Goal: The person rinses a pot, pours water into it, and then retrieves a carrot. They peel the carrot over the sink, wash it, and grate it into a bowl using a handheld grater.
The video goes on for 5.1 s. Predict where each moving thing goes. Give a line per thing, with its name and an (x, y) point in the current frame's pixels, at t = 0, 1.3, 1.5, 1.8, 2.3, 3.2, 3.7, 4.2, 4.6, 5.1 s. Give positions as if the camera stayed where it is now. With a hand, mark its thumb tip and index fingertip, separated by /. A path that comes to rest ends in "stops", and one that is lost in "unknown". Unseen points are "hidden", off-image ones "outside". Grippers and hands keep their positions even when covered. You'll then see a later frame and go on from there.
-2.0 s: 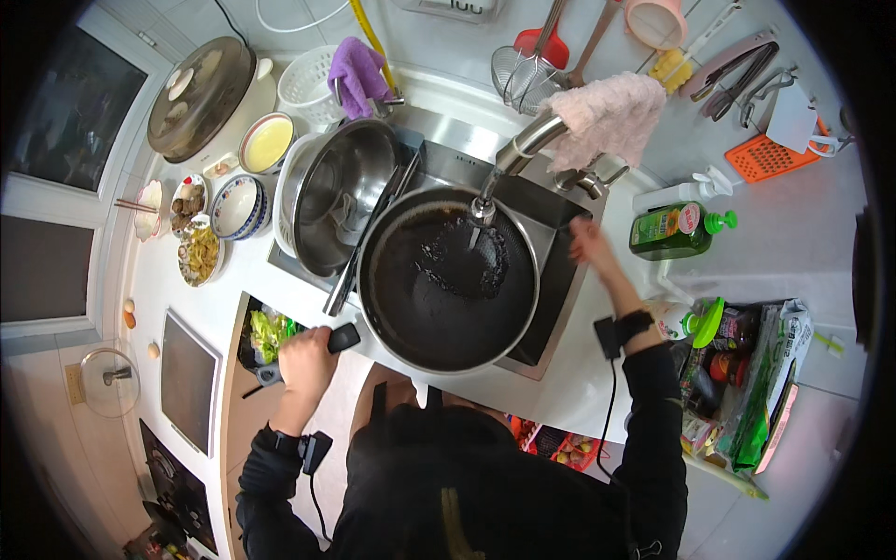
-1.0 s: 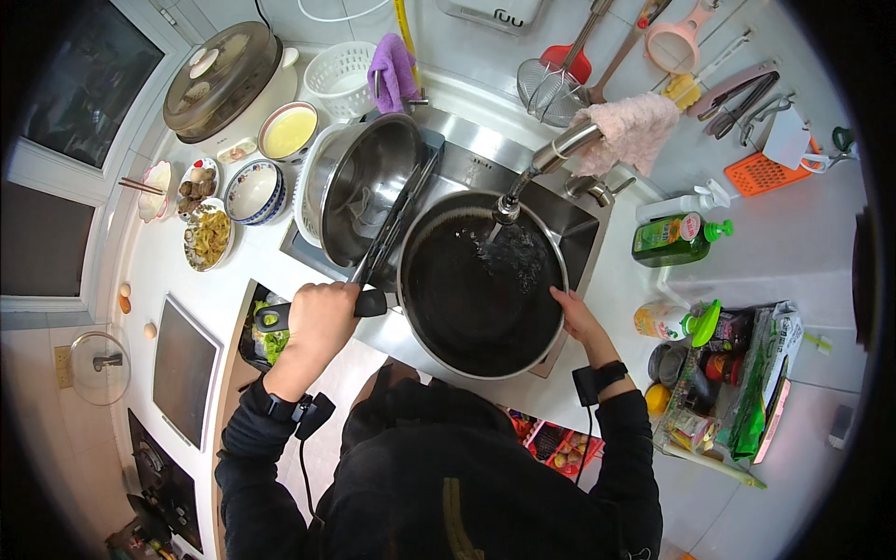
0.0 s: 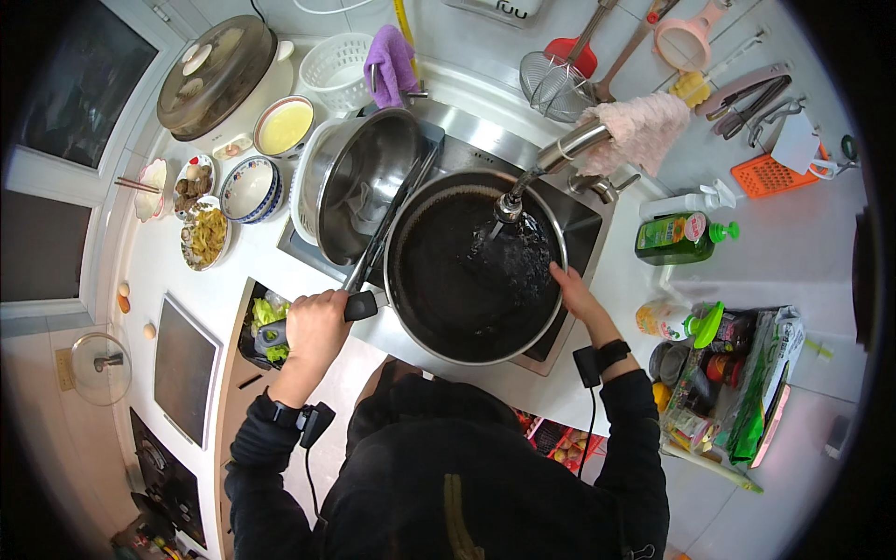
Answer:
black pan with steel rim: (475, 267) (527, 286) (541, 303) (540, 302) (488, 377) (152, 472) (144, 460) (141, 473) (141, 473) hidden
left hand: (348, 311)/(342, 307) (420, 341)/(404, 334) (433, 361)/(418, 355) (445, 373)/(425, 375) (404, 413)/(391, 405) (179, 513)/(172, 513) (172, 501)/(164, 499) (167, 502)/(151, 499) outside/(300, 556) outside
right hand: (552, 261)/(544, 267) (614, 207)/(600, 204) (635, 235)/(600, 231) (624, 225)/(602, 226) (633, 316)/(606, 279) (164, 436)/(160, 426) (143, 424)/(147, 418) (187, 484)/(187, 472) outside outside

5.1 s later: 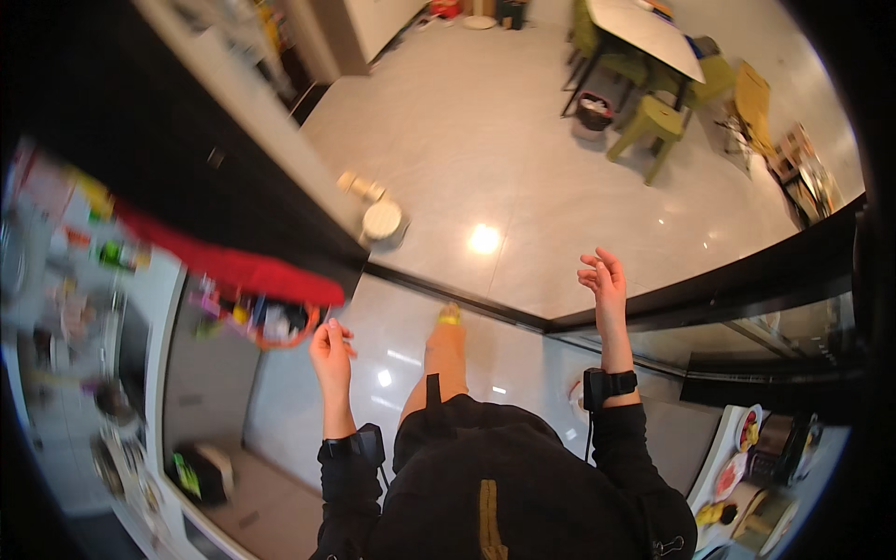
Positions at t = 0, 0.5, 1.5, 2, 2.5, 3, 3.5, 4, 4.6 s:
left hand: (336, 319)/(345, 332) (577, 112)/(575, 123) (766, 165)/(764, 166) (798, 202)/(799, 193) (831, 283)/(832, 284) (839, 313)/(839, 313) (842, 372)/(842, 373) (842, 385)/(841, 386) (838, 409)/(836, 411)
right hand: (601, 263)/(598, 250) (689, 215)/(683, 210) (791, 265)/(785, 259) (827, 290)/(822, 284) (824, 363)/(821, 357) (842, 381)/(840, 380) (830, 412)/(829, 414) (833, 422)/(832, 426) unknown

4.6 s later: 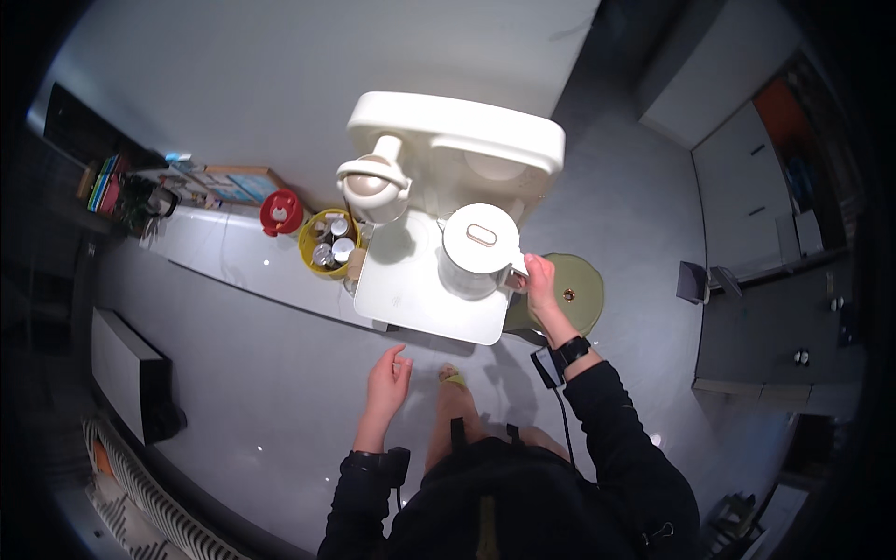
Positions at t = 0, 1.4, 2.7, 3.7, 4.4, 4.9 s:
glass kettle with white lid: (477, 252) (710, 552) (787, 498) (826, 427) (847, 345) (849, 291)
left hand: (408, 362)/(403, 348) (752, 460)/(754, 459) (796, 476)/(798, 475) (828, 406)/(830, 401) (838, 336)/(839, 330) (838, 291)/(838, 286)
right hand: (528, 255)/(518, 270) outside (780, 514)/(779, 511) (823, 439)/(821, 438) (847, 351)/(845, 352) (849, 293)/(848, 294)

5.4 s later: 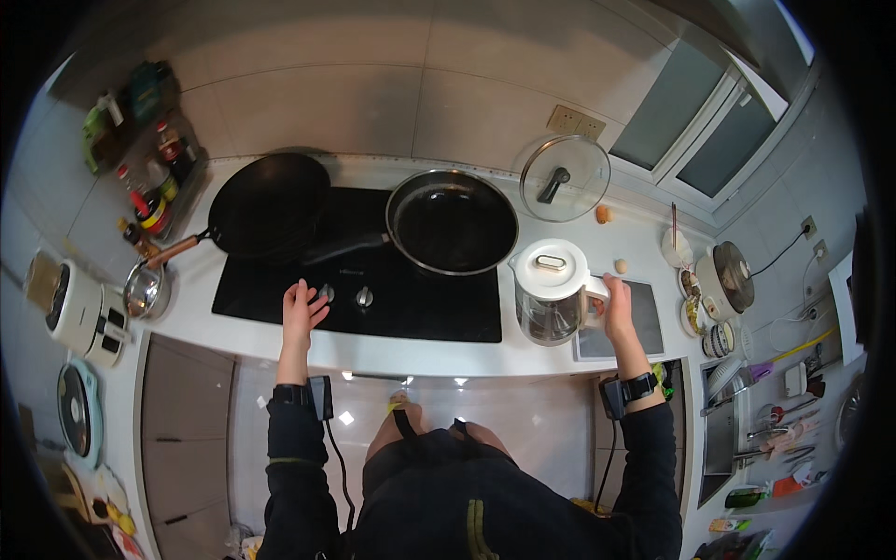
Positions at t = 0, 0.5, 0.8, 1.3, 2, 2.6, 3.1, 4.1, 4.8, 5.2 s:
glass kettle with white lid: (552, 290) (547, 248) (547, 235) (544, 224) (537, 205) (525, 193) (516, 191) (504, 179) (528, 208) (593, 453)
left hand: (301, 282)/(302, 286) (312, 254)/(325, 260) (312, 263)/(323, 266) (310, 263)/(327, 267) (311, 262)/(327, 268) (312, 261)/(327, 267) (313, 263)/(328, 267) (314, 262)/(332, 269) (383, 285)/(390, 289) (523, 364)/(523, 367)
right hand: (608, 275)/(597, 295) (576, 218)/(580, 243) (564, 199)/(569, 222) (554, 182)/(563, 203) (533, 159)/(551, 179) (515, 149)/(537, 167) (496, 149)/(521, 163) (472, 153)/(494, 153) (572, 191)/(565, 208) (632, 498)/(605, 493)

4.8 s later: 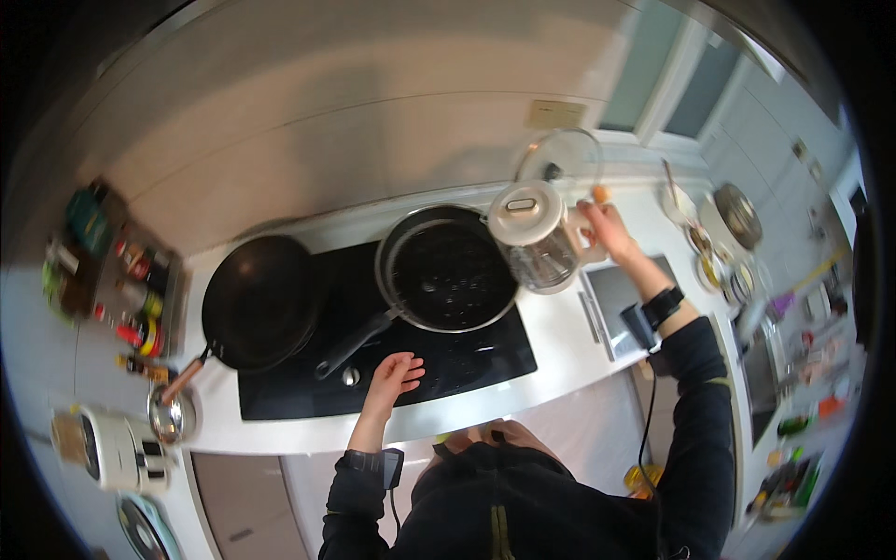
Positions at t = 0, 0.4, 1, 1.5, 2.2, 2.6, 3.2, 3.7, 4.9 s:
glass kettle with white lid: (536, 235) (634, 452) outside hidden hidden hidden hidden hidden hidden
left hand: (406, 356)/(413, 354) (567, 394)/(567, 394) outside unknown
right hand: (580, 206)/(574, 224) (691, 487)/(667, 488) outside unknown

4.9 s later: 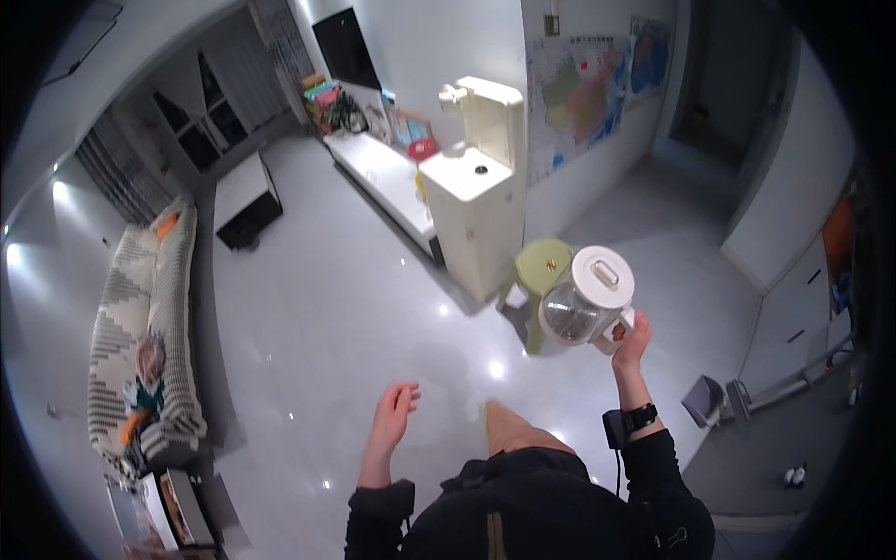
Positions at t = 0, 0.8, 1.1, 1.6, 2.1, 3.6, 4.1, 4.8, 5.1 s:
glass kettle with white lid: (588, 295) (488, 160) (482, 160) (485, 147) stops
left hand: (406, 389)/(415, 386) (435, 144)/(443, 138) (481, 138)/(488, 129) (490, 141)/(497, 132) (488, 146)/(497, 139) (399, 181)/(400, 184) (398, 184)/(399, 188) (435, 192)/(427, 204) (493, 249)/(490, 256)
right hand: (639, 311)/(623, 320) (510, 170)/(503, 175) (502, 164)/(497, 176) (507, 159)/(501, 173) (496, 169)/(493, 181) (452, 210)/(456, 189) (445, 206)/(450, 187) (460, 215)/(470, 195) (503, 295)/(529, 278)

